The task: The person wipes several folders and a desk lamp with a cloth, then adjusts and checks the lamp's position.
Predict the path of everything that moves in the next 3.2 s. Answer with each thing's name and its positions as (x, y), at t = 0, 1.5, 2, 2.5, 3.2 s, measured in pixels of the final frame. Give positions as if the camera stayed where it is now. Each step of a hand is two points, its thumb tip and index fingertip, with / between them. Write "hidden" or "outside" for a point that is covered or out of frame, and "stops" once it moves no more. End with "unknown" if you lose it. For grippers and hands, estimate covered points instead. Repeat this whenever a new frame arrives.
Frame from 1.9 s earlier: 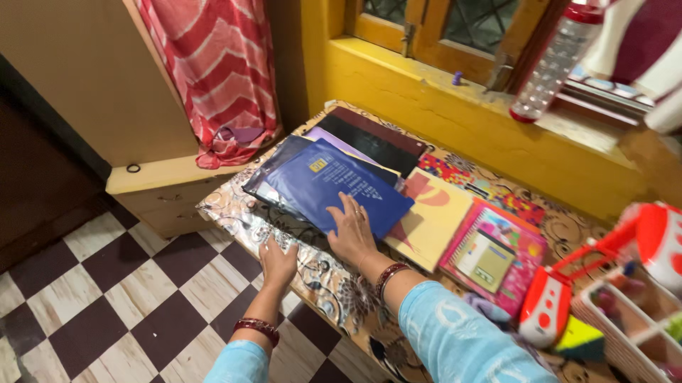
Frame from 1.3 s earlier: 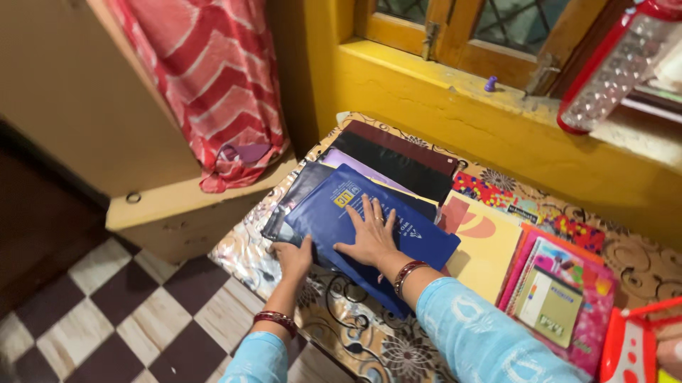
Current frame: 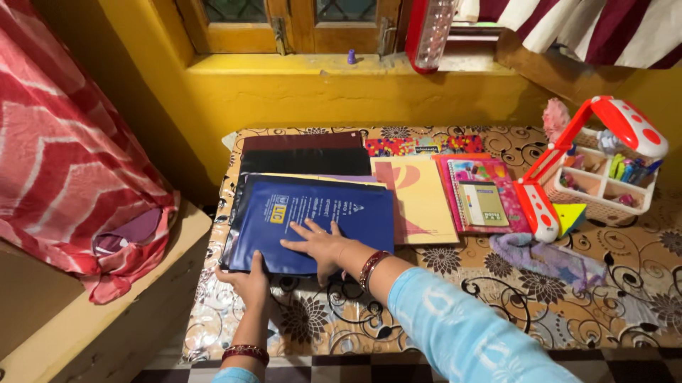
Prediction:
blue LIC folder bundle: (314, 226) (298, 225) stops
left hand: (257, 253)/(213, 268) (238, 245)/(193, 271) (249, 255)/(198, 255) (273, 256)/(253, 232) (293, 264)/(280, 237)
right hand: (325, 288)/(281, 243) (321, 275)/(278, 251) (315, 280)/(279, 248) (307, 278)/(289, 231) (308, 291)/(297, 244)

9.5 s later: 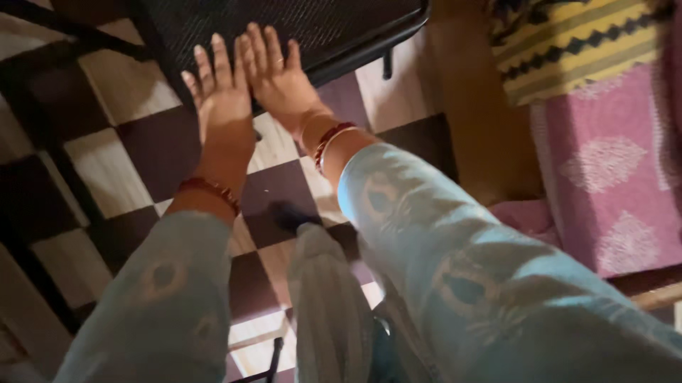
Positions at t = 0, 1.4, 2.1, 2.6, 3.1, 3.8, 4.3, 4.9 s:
black folding chair: (277, 37) (258, 82) (248, 108) (257, 106) (300, 88) (330, 104) (328, 98) (303, 92)
left hand: (235, 101)/(232, 36) (305, 129)/(260, 69) (242, 133)/(208, 77) (289, 60)/(260, 16) (361, 3)/outside (366, 36)/outside outside outside
right hand: (260, 70)/(243, 35) (303, 120)/(277, 57) (266, 134)/(246, 110) (296, 61)/(278, 21) outside (382, 33)/outside outside (366, 34)/(368, 47)

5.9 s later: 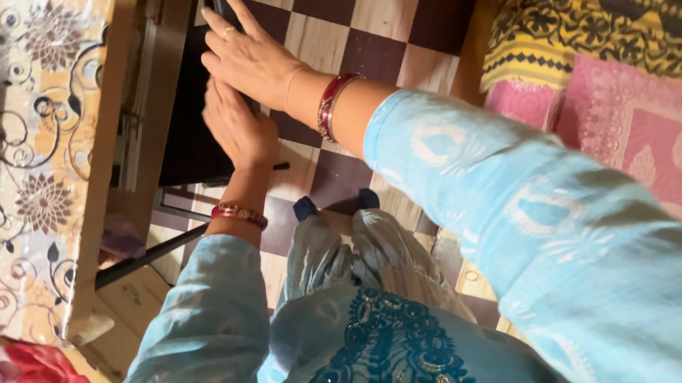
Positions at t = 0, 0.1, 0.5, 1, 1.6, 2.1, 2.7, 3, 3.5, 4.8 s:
black folding chair: (213, 117) (203, 132) (234, 102) (236, 119) (265, 170) stops
left hand: (254, 106)/(229, 73) (245, 123)/(218, 85) (218, 168)/(204, 141) (233, 195)/(210, 184) (239, 209)/(216, 188) (110, 172)/(39, 171) (105, 165)/(54, 168) (114, 158)/(46, 187) (90, 161)/(28, 202) (103, 122)/(126, 178)
right hand: (229, 66)/(222, 57) (221, 80)/(217, 70) (215, 136)/(207, 125) (231, 170)/(232, 167) (232, 219)/(229, 187) (63, 180)/(51, 162) (90, 159)/(50, 161) (90, 151)/(46, 165) (73, 165)/(37, 185) (87, 65)/(34, 97)

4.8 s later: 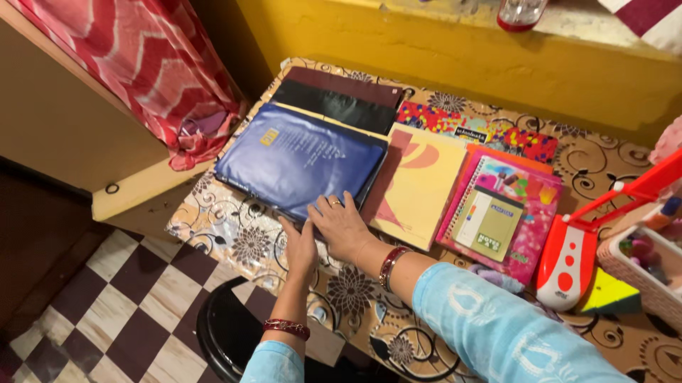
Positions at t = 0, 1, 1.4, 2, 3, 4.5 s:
blue LIC folder bundle: (302, 163) (297, 171) (301, 171) (304, 186) (335, 201) (419, 237)
left hand: (311, 220)/(280, 219) (319, 199)/(285, 224) (318, 201)/(289, 224) (318, 219)/(292, 227) (313, 227)/(309, 232) (339, 251)/(296, 250)
right hand: (331, 232)/(312, 203) (335, 179)/(355, 129) (335, 182)/(359, 143) (341, 202)/(371, 162) (369, 211)/(377, 186) (347, 264)/(339, 224)

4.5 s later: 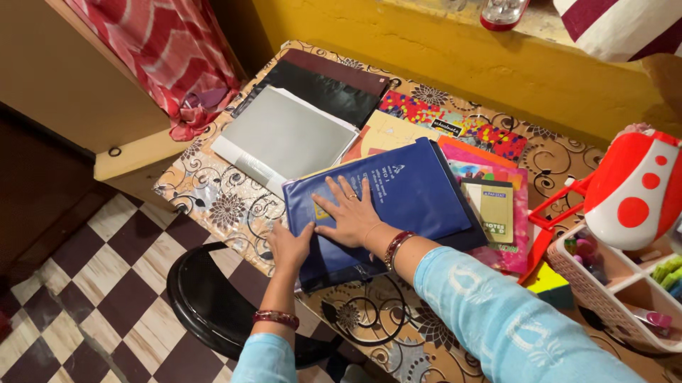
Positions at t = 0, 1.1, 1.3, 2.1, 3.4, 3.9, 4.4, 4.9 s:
blue LIC folder bundle: (382, 213) (336, 280) stops
grey folder with papers: (286, 138) (291, 151) (290, 142) (381, 205) (395, 232) stops
black folder: (320, 94) (320, 94) (320, 94) (320, 94) (320, 94) (293, 90) (301, 86) (358, 128)
left hand: (313, 221)/(275, 216) (293, 188)/(292, 196) (302, 173)/(306, 177) (346, 252)/(343, 232) (310, 166)/(300, 169) (314, 139)/(309, 152) (316, 134)/(315, 142) (343, 199)/(347, 192)
right hand: (316, 231)/(313, 195) (321, 201)/(332, 186) (319, 181)/(333, 162) (355, 179)/(368, 144) (332, 159)/(340, 132) (336, 129)/(351, 100) (314, 126)/(322, 118) (323, 174)/(328, 157)

